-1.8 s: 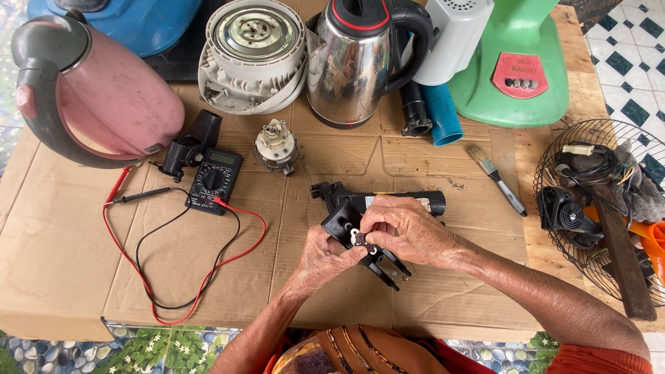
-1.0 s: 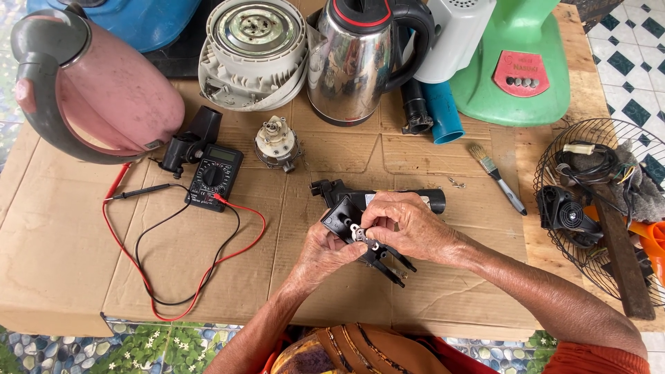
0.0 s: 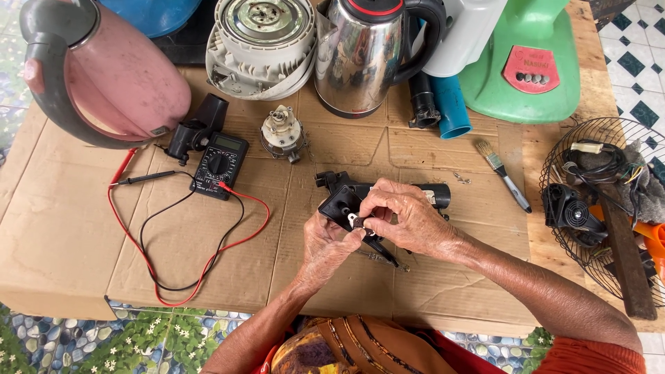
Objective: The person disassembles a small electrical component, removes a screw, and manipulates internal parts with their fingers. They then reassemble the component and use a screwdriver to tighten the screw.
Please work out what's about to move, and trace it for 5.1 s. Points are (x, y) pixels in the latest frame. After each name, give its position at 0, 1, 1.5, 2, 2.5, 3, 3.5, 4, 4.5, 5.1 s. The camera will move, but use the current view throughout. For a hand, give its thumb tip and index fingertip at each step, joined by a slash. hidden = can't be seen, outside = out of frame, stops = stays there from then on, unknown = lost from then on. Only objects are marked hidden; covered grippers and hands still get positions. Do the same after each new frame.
left hand: (369, 230)/(355, 210) (366, 234)/(353, 211) (366, 232)/(353, 209) (365, 234)/(352, 210) (365, 232)/(351, 211) (363, 231)/(348, 211) (360, 231)/(343, 211) stops

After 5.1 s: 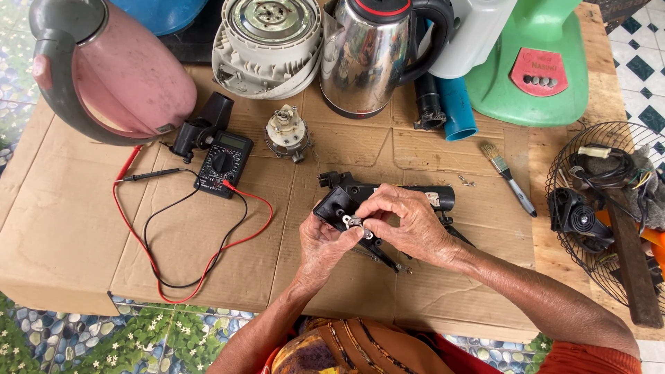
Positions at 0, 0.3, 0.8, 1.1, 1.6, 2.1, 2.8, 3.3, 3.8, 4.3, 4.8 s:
black plastic forked housing: (351, 222) (352, 223) (348, 219) (331, 208) (298, 193) (321, 196) (356, 190) (360, 194) (360, 204) (357, 212) (353, 207)
brown and white rotary switch: (355, 224) (357, 223) (351, 220) (332, 210) (299, 197) (322, 199) (356, 192) (361, 195) (366, 206) (366, 215) (367, 215)
left hand: (365, 233)/(346, 212) (367, 232)/(348, 210) (360, 228)/(339, 205) (335, 220)/(312, 197) (303, 207)/(276, 184) (327, 209)/(304, 186) (363, 204)/(343, 178) (368, 205)/(349, 180) (372, 219)/(353, 190) (374, 223)/(355, 198) (370, 229)/(358, 193)
right hand: (362, 221)/(359, 217) (363, 222)/(363, 213) (380, 211)/(377, 202) (416, 192)/(418, 186) (481, 180)/(482, 177) (473, 189)/(471, 183) (468, 188)/(468, 183) (487, 181)/(488, 178) (404, 210)/(399, 212) (388, 211)/(386, 211) (393, 221)/(386, 210)

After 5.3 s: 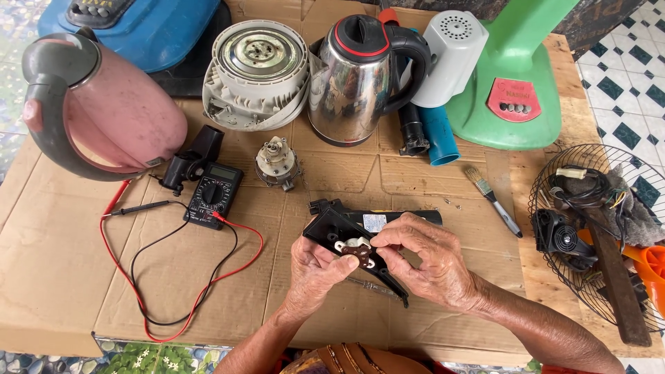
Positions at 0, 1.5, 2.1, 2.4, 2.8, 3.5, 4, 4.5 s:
black plastic forked housing: (348, 246) (341, 243) (335, 240) (337, 241) (339, 242) (337, 244) (341, 243) (349, 247)
brown and white rotary switch: (356, 251) (349, 247) (343, 243) (344, 244) (345, 244) (337, 246) (342, 244) (350, 249)
left hand: (354, 263)/(345, 231) (355, 259)/(333, 233) (344, 256)/(323, 233) (343, 257)/(323, 233) (345, 256)/(325, 234) (335, 258)/(316, 237) (334, 258)/(318, 236) (349, 259)/(338, 240)
right hand: (382, 251)/(377, 243) (370, 251)/(368, 249) (365, 251)/(355, 251) (374, 245)/(367, 243) (379, 247)/(376, 245) (457, 201)/(460, 195) (448, 219)/(446, 213) (481, 204)/(481, 196)

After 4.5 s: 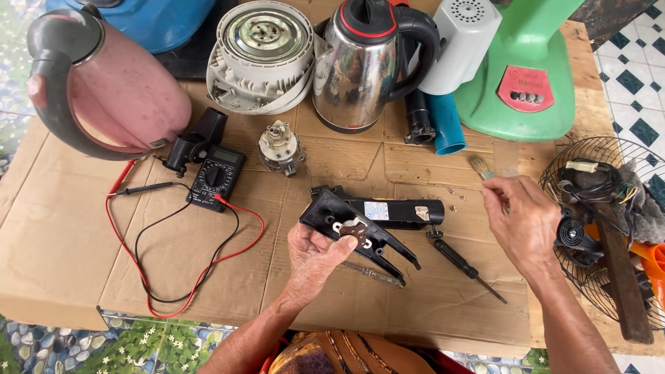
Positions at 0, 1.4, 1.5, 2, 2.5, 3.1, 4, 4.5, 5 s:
black plastic forked housing: (351, 232) (350, 232) (351, 232) (362, 239) (359, 239) (359, 236) (355, 229) stops
left hand: (352, 243)/(340, 224) (366, 242)/(348, 220) (365, 244)/(346, 221) (364, 248)/(354, 218) (360, 249)/(350, 223) (372, 245)/(355, 226) (368, 246)/(351, 224) (374, 255)/(352, 220) (375, 244)/(355, 219)
right hand: (490, 190)/(490, 181) (360, 228)/(362, 219) (360, 227)/(359, 220) (374, 236)/(370, 227) (370, 237)/(367, 227) (366, 233)/(365, 217) (363, 243)/(361, 216) (365, 238)/(364, 212) (365, 236)/(367, 212)

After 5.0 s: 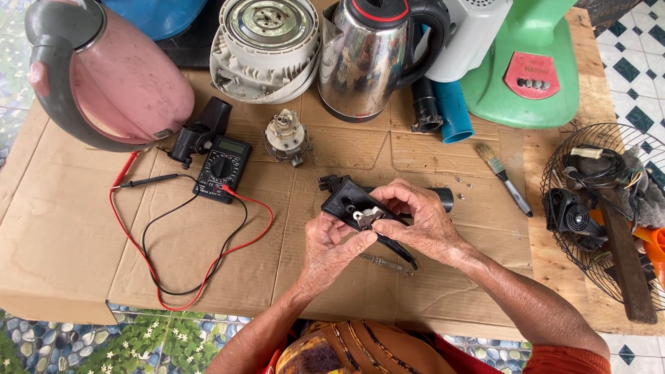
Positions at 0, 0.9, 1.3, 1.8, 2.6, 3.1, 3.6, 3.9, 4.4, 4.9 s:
black plastic forked housing: (362, 216) (367, 218) (369, 193) (367, 182) (348, 173) (348, 169) (346, 179) (349, 181) (359, 188) (367, 193)
brown and white rotary switch: (369, 219) (368, 219) (368, 192) (366, 181) (345, 169) (343, 164) (344, 179) (350, 182) (357, 189) (371, 197)
left hand: (379, 236)/(359, 210) (373, 227)/(359, 207) (372, 201)/(360, 185) (370, 191)/(357, 177) (348, 176)/(335, 167) (346, 174)/(333, 164) (343, 190)/(331, 177) (354, 191)/(341, 175) (353, 201)/(340, 185) (385, 210)/(362, 191)
right hand: (369, 227)/(372, 204) (382, 228)/(376, 202) (485, 187)/(484, 175) (481, 193)/(480, 190) (546, 192)/(544, 189) (397, 225)/(391, 222) (369, 229)/(367, 222) (368, 228)/(369, 223) (421, 212)/(418, 209) (391, 193)/(393, 186)

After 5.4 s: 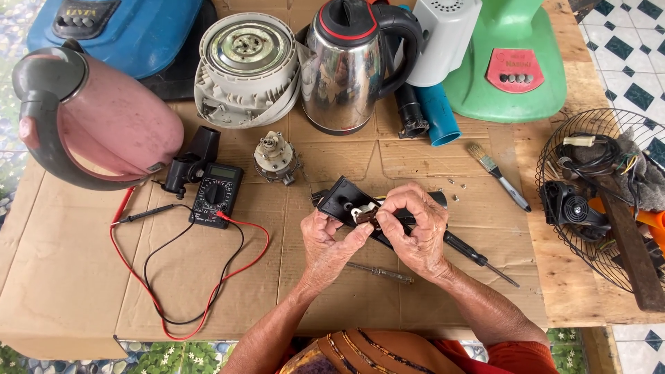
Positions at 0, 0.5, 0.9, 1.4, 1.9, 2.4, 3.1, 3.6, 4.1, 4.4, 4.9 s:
black plastic forked housing: (359, 211) (363, 211) (366, 212) (356, 190) (349, 185) (349, 190) (353, 193) (359, 193) (401, 166) (406, 162) (402, 160)
brown and white rotary switch: (366, 214) (370, 215) (371, 215) (359, 191) (350, 185) (349, 189) (352, 190) (359, 191) (405, 171) stops
left hand: (380, 225)/(355, 211) (382, 226)/(360, 211) (382, 225)/(363, 210) (365, 201)/(351, 181) (358, 192)/(341, 180) (351, 199)/(336, 182) (356, 200)/(342, 184) (363, 201)/(349, 184) (413, 184)/(394, 156) (418, 182)/(401, 152) (410, 180)/(393, 153)
right hand: (380, 206)/(383, 214) (386, 207)/(390, 216) (386, 208)/(392, 218) (479, 181)/(484, 178) (475, 192)/(472, 188) (466, 181)/(464, 179) (465, 188)/(468, 186) (470, 184)/(474, 187) (503, 177)/(503, 178) (449, 172)/(449, 171) (434, 173)/(434, 170)

